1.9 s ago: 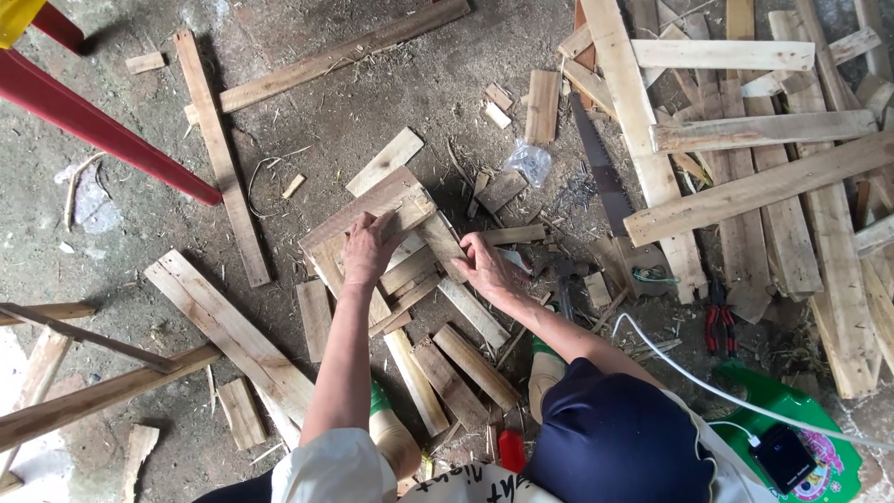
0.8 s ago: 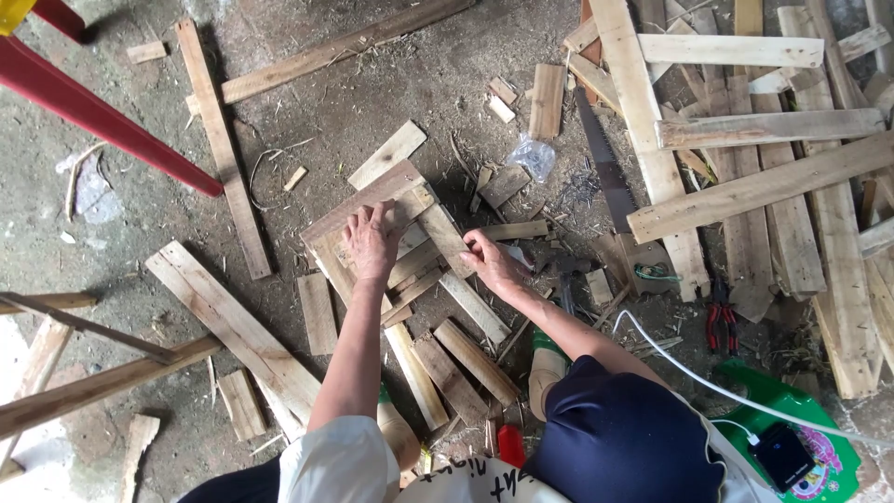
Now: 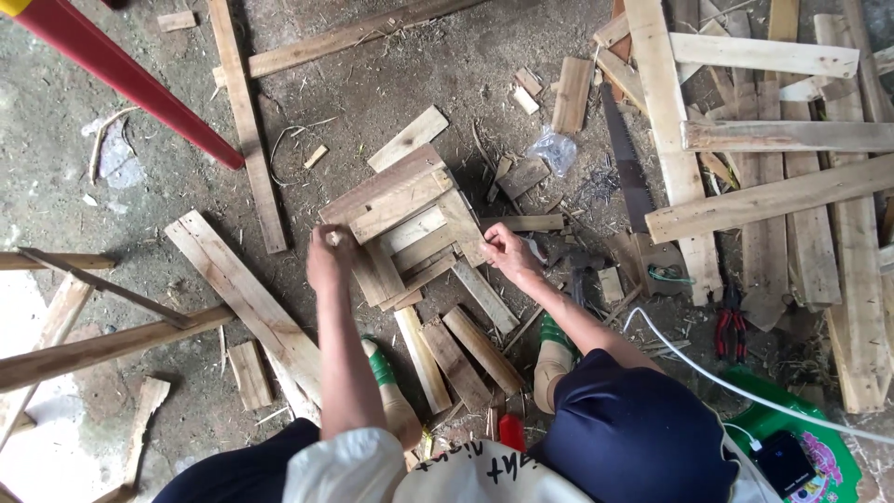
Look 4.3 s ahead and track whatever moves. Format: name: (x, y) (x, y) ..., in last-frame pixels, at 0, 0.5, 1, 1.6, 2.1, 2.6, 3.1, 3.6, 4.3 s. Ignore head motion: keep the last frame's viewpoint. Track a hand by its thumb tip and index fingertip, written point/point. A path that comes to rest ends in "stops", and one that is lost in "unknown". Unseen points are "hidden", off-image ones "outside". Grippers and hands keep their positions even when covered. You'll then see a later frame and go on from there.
pale wooden slat with nails: (400, 204) (395, 201) (408, 197) (285, 254) (316, 271) (342, 172) (410, 194) stops
short narrow tan slat: (464, 228) (459, 224) (464, 223) (446, 227) (505, 273) (510, 281) stops
short wide brown plank: (327, 287) (327, 287) (327, 287) (327, 287) (334, 275) (357, 180) (449, 220) (455, 219) (458, 219)
left hand: (348, 236)/(337, 232) (359, 227)/(336, 219) (395, 223)/(385, 192) (310, 275)/(294, 274) (342, 297)/(310, 297) (392, 213)/(358, 195) (414, 231)/(391, 202) (403, 234)/(391, 197) (401, 225)/(392, 190)
right hand: (481, 245)/(485, 239) (488, 274)/(494, 280) (481, 257)/(482, 260) (480, 252)/(484, 250) (523, 303)/(529, 294) (479, 267)/(471, 249) (466, 228)/(467, 222) (468, 223)/(476, 213) (493, 241)/(495, 222)

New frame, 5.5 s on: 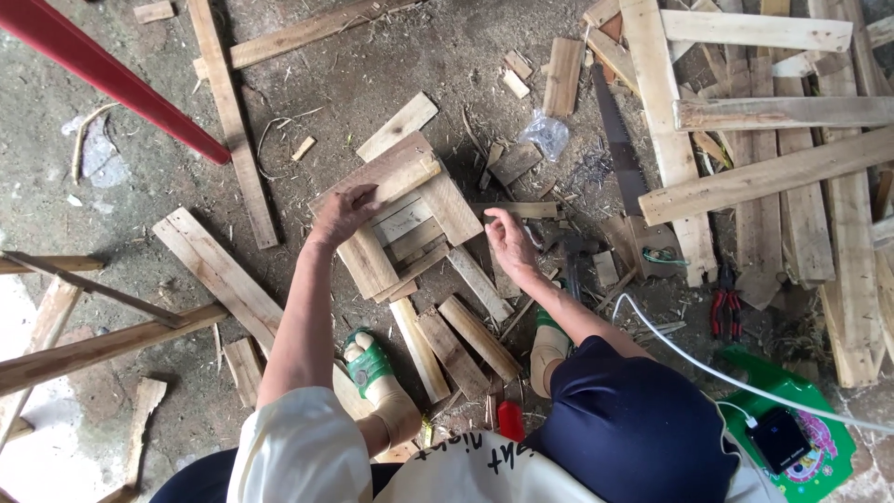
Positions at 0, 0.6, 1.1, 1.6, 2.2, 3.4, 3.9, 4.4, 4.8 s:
pale wooden slat with nails: (394, 186) (400, 198) (386, 186) (400, 186) (480, 170) (633, 379) (438, 268) (396, 215) (389, 204)
short wide brown plank: (366, 260) (366, 260) (366, 260) (366, 260) (366, 260) (366, 260) (366, 260) (394, 268) (391, 256)
left hand: (383, 211)/(379, 189) (385, 231)/(358, 196) (373, 226)/(356, 203) (376, 212)/(370, 196) (475, 246)/(479, 222) (465, 390)/(474, 321) (405, 289)/(404, 253) (420, 297)/(363, 225) (416, 277)/(343, 219)
right hand: (485, 227)/(485, 213) (476, 225)/(480, 229) (453, 253)/(450, 259) (442, 187)/(439, 158) (483, 176)/(493, 165) (620, 427)/(600, 424) (472, 258)/(450, 244) (429, 219)/(401, 201) (424, 206)/(399, 191)

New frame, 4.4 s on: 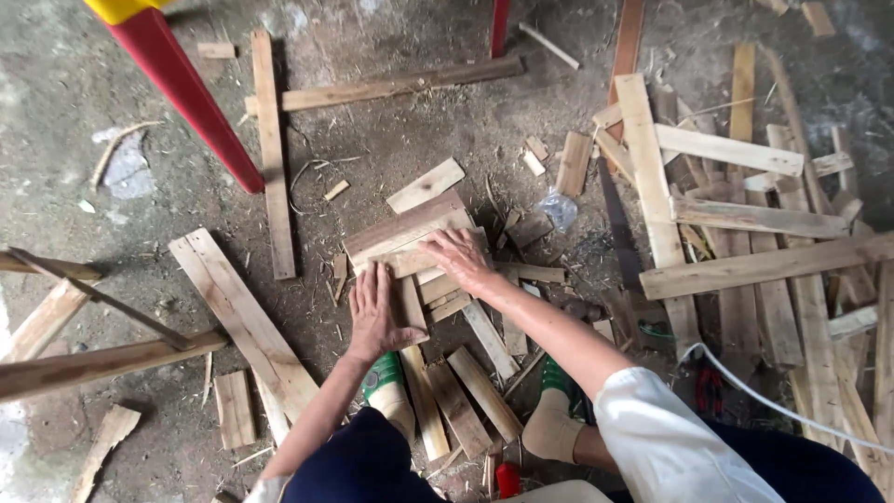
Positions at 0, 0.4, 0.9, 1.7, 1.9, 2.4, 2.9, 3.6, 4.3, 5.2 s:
pale wooden slat with nails: (413, 257) (402, 245) (408, 244) (424, 236) stops
claw hammer with black handle: (577, 319) (577, 319) (577, 319) (577, 319) (577, 319) (577, 319) (577, 319) (577, 319) (577, 319) (489, 292)
left hand: (429, 339)/(381, 263) (428, 318)/(364, 255) (395, 273)/(377, 242) (396, 271)/(380, 243) (395, 271)/(379, 243) (394, 272)/(379, 246) (393, 276)/(378, 248) (392, 276)/(375, 247) (394, 277)/(381, 249) (398, 271)/(377, 250)
right hand: (443, 263)/(421, 244) (435, 251)/(415, 235) (425, 253)/(402, 232) (473, 235)/(468, 219) (474, 237)/(467, 219) (457, 265)/(472, 227) (456, 269)/(471, 228) (455, 273)/(471, 235) (562, 286)/(563, 276) (466, 290)/(474, 274)

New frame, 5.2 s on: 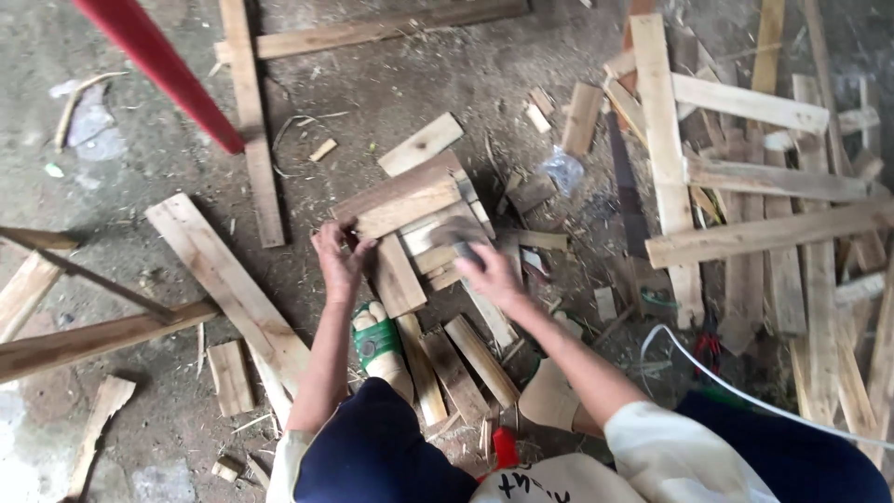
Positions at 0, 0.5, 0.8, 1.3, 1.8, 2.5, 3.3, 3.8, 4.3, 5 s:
short wide brown plank: (395, 275) (399, 286) (396, 285) (399, 279) (398, 282) (399, 284) (394, 276) (396, 270) (406, 237) (416, 244)
claw hammer with black handle: (478, 265) (398, 267) (417, 258) (411, 252) (405, 248) (415, 253) (465, 214) (490, 226) (488, 229) (495, 223)
left hand: (381, 243)/(357, 221) (375, 250)/(356, 226) (376, 247)/(353, 227) (374, 245)/(350, 227) (375, 244)/(348, 221) (374, 250)/(348, 231) (378, 250)/(344, 226) (376, 251)/(354, 240) (374, 247)/(351, 230) (403, 233)/(375, 198)
right hand: (453, 264)/(462, 246) (363, 258)/(357, 235) (362, 252)/(357, 232) (355, 251)/(350, 229) (349, 247)/(338, 221) (361, 252)/(354, 230) (432, 199)/(442, 187) (455, 179)/(466, 170) (454, 181)/(463, 174) (453, 186)/(463, 172)

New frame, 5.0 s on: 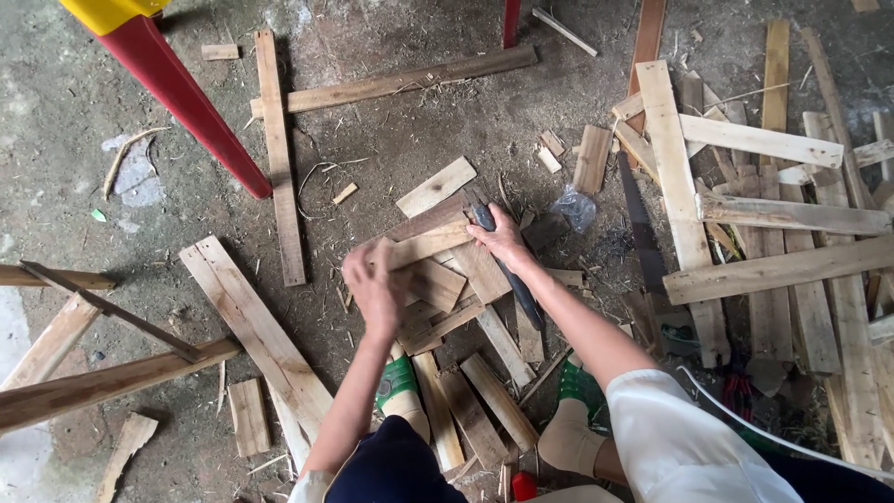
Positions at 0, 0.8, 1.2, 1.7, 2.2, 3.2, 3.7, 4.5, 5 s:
short wide brown plank: (482, 270) (482, 270) (482, 270) (482, 270) (480, 264) (475, 266) (471, 267) (476, 263) (466, 260)
short wide brown plank: (430, 282) (418, 294) (415, 295) (428, 307) (426, 307) (429, 308) (410, 296) (406, 299) (414, 306)
claw hammer with black handle: (507, 263) (505, 261) (505, 259) (516, 272) (517, 281) (519, 290) (517, 295) (524, 280) (511, 277)
left hand: (418, 272)/(392, 238) (445, 341)/(455, 310) (446, 343)/(452, 310) (419, 275)/(397, 240) (415, 271)/(398, 243) (438, 285)/(410, 255) (452, 333)/(444, 308) (477, 309)/(479, 282) (406, 277)/(368, 249)
right hand: (467, 226)/(477, 212) (469, 227)/(476, 218) (470, 225)/(476, 216) (483, 229)/(493, 226) (491, 247)/(501, 246) (492, 260)/(506, 257) (485, 273)/(508, 261) (494, 257)/(509, 253) (471, 252)/(486, 231)

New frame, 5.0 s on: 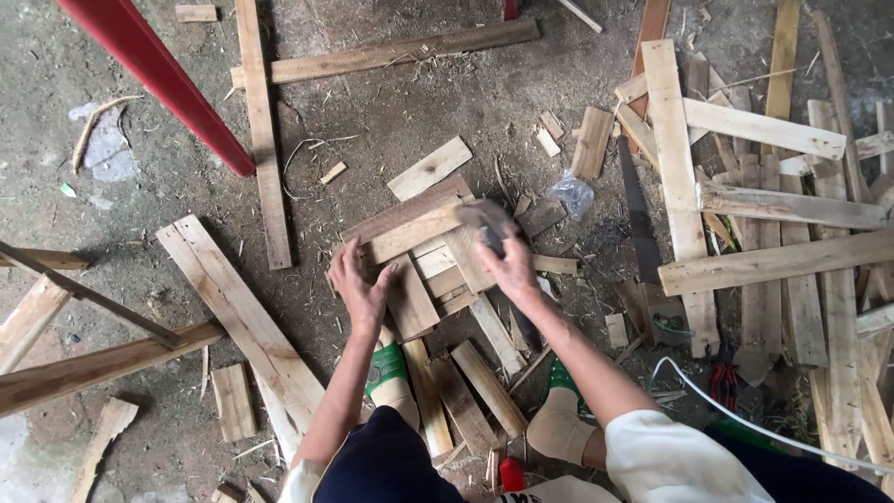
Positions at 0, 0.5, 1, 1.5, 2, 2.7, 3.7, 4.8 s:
claw hammer with black handle: (508, 271) (436, 271) (432, 269) (435, 267) (436, 265) (425, 260) (425, 259) (436, 262)
left hand: (399, 268)/(360, 239) (393, 263)/(369, 239) (395, 262)/(367, 240) (392, 263)/(363, 241) (389, 266)/(351, 239) (390, 266)/(342, 240) (388, 265)/(331, 241) (390, 267)/(364, 254)
right hand: (468, 244)/(484, 222) (376, 264)/(380, 252) (363, 275)/(355, 250) (365, 277)/(353, 252) (368, 278)/(356, 255) (355, 276)/(348, 253) (353, 274)/(345, 252) (363, 270)/(366, 249)

